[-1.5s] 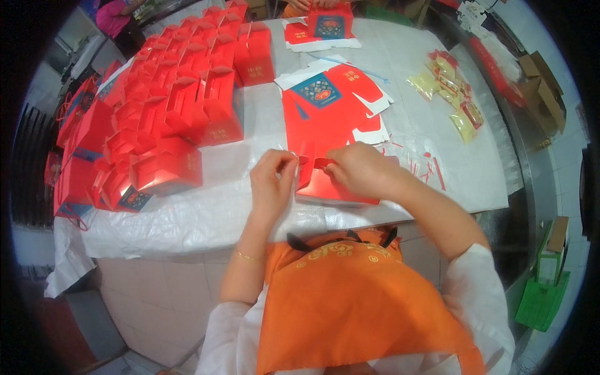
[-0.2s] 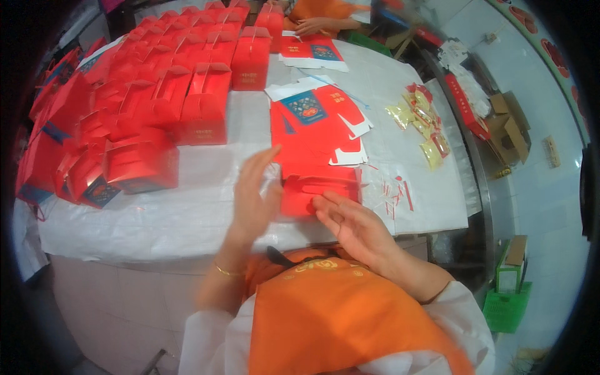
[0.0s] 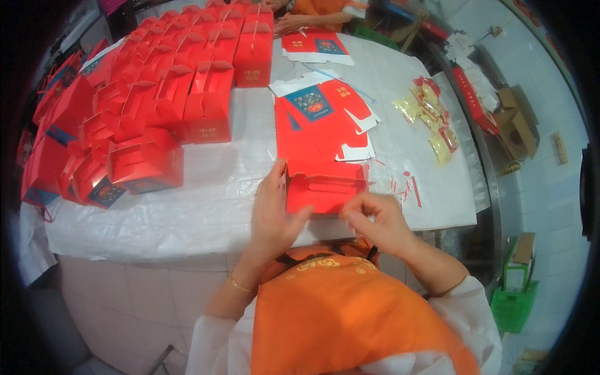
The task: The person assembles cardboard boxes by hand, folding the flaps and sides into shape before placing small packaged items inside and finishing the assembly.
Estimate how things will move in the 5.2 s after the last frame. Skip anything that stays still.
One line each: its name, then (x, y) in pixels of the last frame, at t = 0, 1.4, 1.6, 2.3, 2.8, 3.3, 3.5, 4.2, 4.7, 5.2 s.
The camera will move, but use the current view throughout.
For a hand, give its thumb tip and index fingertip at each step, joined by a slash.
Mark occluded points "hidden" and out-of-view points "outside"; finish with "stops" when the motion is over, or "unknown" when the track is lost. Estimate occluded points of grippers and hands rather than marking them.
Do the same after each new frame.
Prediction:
red cardboard gift box: (325, 187) (324, 188) (328, 185) (333, 185) (311, 194) (299, 194) (281, 197) (202, 153) (192, 147) (192, 147)
left hand: (300, 199)/(287, 166) (269, 181)/(263, 181) (265, 179)/(262, 178) (270, 190)/(273, 180) (284, 187)/(284, 184) (267, 190)/(265, 187) (253, 190)/(251, 185) (196, 227)/(190, 223) (238, 205)/(203, 183) (232, 207)/(208, 187)
right hand: (343, 212)/(340, 203) (282, 191)/(280, 189) (281, 187)/(280, 188) (285, 187)/(286, 187) (317, 190)/(318, 189) (305, 187)/(310, 184) (293, 186)/(292, 182) (194, 129)/(201, 123) (266, 133)/(265, 125) (242, 168)/(236, 155)

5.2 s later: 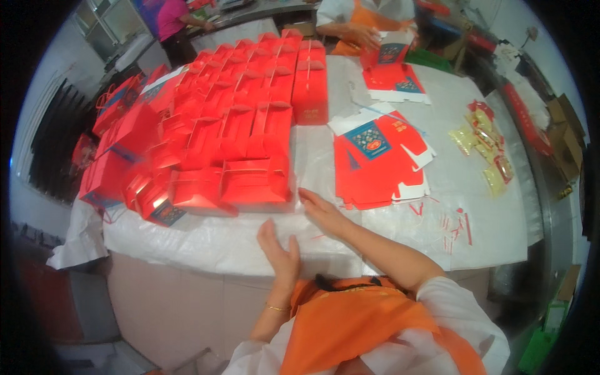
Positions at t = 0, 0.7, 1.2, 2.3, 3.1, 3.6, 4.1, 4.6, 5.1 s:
red cardboard gift box: (378, 157) (378, 157) (384, 158) (395, 131) (373, 228) (355, 224) (356, 204) (362, 206) (358, 196)
left hand: (291, 237)/(269, 219) (334, 199)/(335, 183) (371, 200)/(377, 159) (338, 144)/(331, 121) (319, 174)/(317, 157) (330, 265)/(322, 237) (342, 265)/(316, 213) (359, 271)/(354, 230) (364, 278)/(330, 235)
right hand: (303, 203)/(298, 189) (357, 183)/(359, 166) (401, 191)/(403, 160) (429, 128)/(428, 125) (419, 190)/(411, 172) (398, 239)/(400, 209) (416, 206)/(407, 194) (365, 162)/(373, 101) (383, 177)/(370, 139)

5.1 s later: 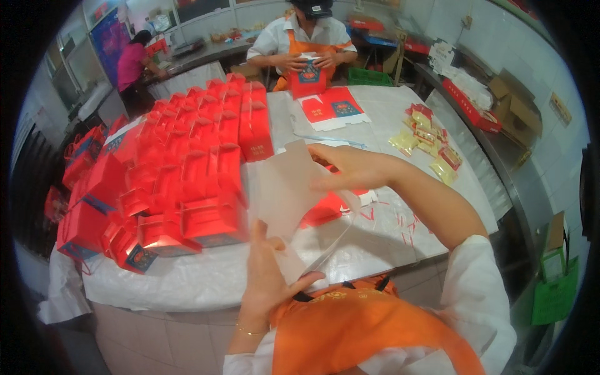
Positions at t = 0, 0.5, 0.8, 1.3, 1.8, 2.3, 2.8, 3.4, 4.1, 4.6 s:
red cardboard gift box: (298, 208) (329, 245) (327, 251) (337, 251) (331, 241) (331, 241) (335, 245) (336, 246) (332, 242) (333, 249)
left hand: (322, 278)/(282, 245) (325, 268)/(284, 220) (325, 269)/(274, 229) (310, 262)/(303, 230) (295, 238)/(289, 231) (298, 247)/(291, 236) (299, 257)/(305, 253) (310, 259)/(311, 246) (311, 266)/(316, 250) (313, 275)/(306, 261)
right hand: (313, 187)/(301, 160) (363, 228)/(322, 207) (354, 240)/(319, 232) (352, 255)/(331, 241) (347, 210)/(337, 213) (349, 228)/(341, 214) (366, 258)/(363, 243) (360, 246)/(357, 235) (368, 263)/(354, 239) (374, 272)/(358, 254)

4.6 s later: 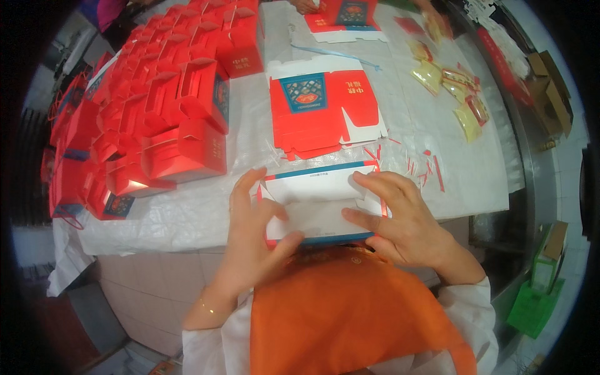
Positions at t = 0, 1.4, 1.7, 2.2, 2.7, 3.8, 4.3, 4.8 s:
red cardboard gift box: (322, 203) (327, 245) (324, 244) (328, 236) (341, 249) (327, 236) (328, 233) (344, 128)
left hand: (293, 234)/(284, 216) (292, 266)/(292, 245) (295, 270)/(288, 237) (299, 297)/(279, 189) (311, 301)/(279, 188) (265, 206)/(286, 189) (287, 225)/(270, 167) (305, 234)/(308, 196)
right hand: (370, 241)/(353, 215) (377, 253)/(362, 216) (372, 262)/(362, 212) (360, 276)/(352, 219) (429, 258)/(396, 187) (356, 284)/(367, 206) (353, 280)/(367, 206) (408, 164)/(384, 142)

